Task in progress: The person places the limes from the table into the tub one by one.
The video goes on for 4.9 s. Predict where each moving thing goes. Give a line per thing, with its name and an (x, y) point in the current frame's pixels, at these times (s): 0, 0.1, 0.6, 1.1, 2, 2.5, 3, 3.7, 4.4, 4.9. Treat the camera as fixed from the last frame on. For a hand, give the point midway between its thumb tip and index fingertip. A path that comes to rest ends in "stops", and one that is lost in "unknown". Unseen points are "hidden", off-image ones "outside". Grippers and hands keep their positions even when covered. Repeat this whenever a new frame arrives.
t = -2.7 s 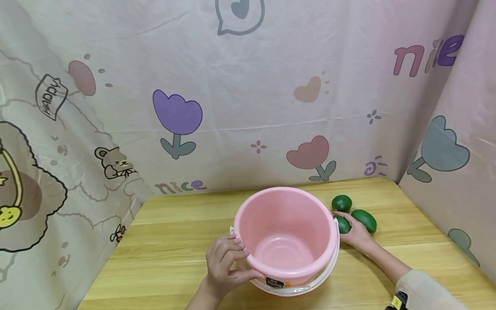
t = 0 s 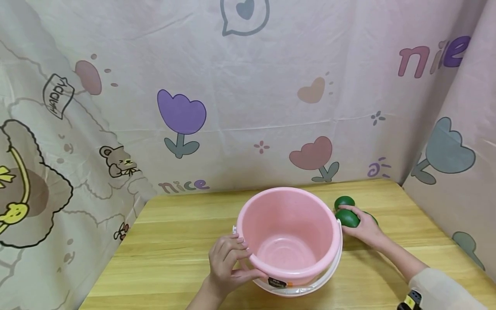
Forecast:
green lime: (347, 219) (348, 217) (350, 214) (352, 211) (354, 204) (356, 202) (358, 201) (355, 200) (353, 202) (351, 203)
right hand: (337, 218) (338, 218) (340, 215) (341, 212) (341, 203) (343, 200) (344, 200) (340, 200) (338, 202) (335, 203)

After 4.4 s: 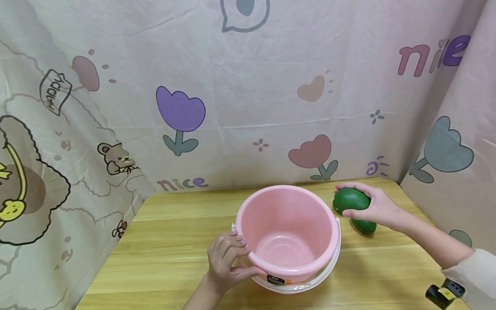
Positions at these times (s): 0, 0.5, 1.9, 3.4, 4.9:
green lime: (352, 201) (350, 201) (332, 218) (313, 222) (299, 216)
right hand: (337, 201) (334, 201) (318, 223) (298, 227) (284, 221)

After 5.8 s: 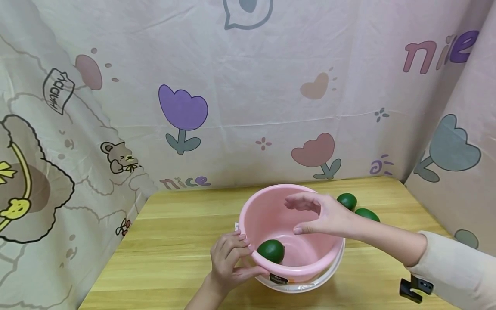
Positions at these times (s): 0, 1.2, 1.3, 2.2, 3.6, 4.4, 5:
right hand: (286, 216) (291, 214) (292, 213) (297, 213) (309, 201) (318, 196) (323, 189)

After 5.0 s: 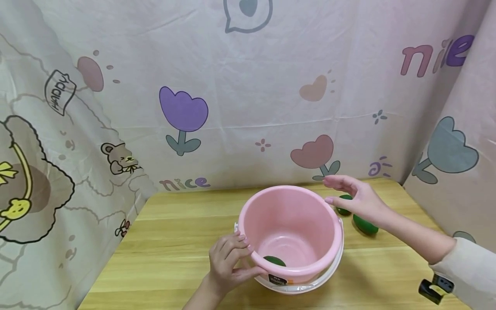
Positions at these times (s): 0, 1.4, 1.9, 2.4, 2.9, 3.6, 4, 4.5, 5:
right hand: (322, 190) (336, 181) (341, 181) (346, 179) (351, 179) (357, 181) (357, 185) (358, 191) (358, 196)

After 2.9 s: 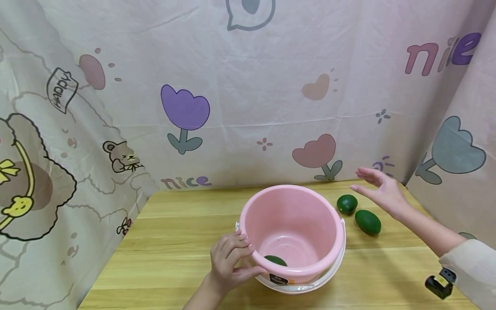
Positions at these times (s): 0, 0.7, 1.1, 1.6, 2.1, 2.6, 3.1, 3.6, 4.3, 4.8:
right hand: (354, 179) (359, 181) (360, 185) (360, 191) (361, 196) (362, 202) (361, 207) (359, 213) (360, 217) (360, 218)

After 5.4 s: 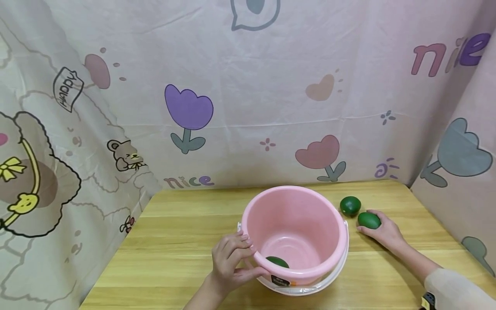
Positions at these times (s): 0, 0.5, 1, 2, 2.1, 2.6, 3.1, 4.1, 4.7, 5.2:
green lime: (369, 220) (369, 221) (373, 218) (373, 215) (373, 215) (372, 215) (366, 213) (361, 211) (360, 209) (359, 208)
right hand: (362, 221) (363, 221) (366, 219) (365, 215) (365, 215) (363, 214) (357, 213) (352, 211) (350, 209) (348, 208)

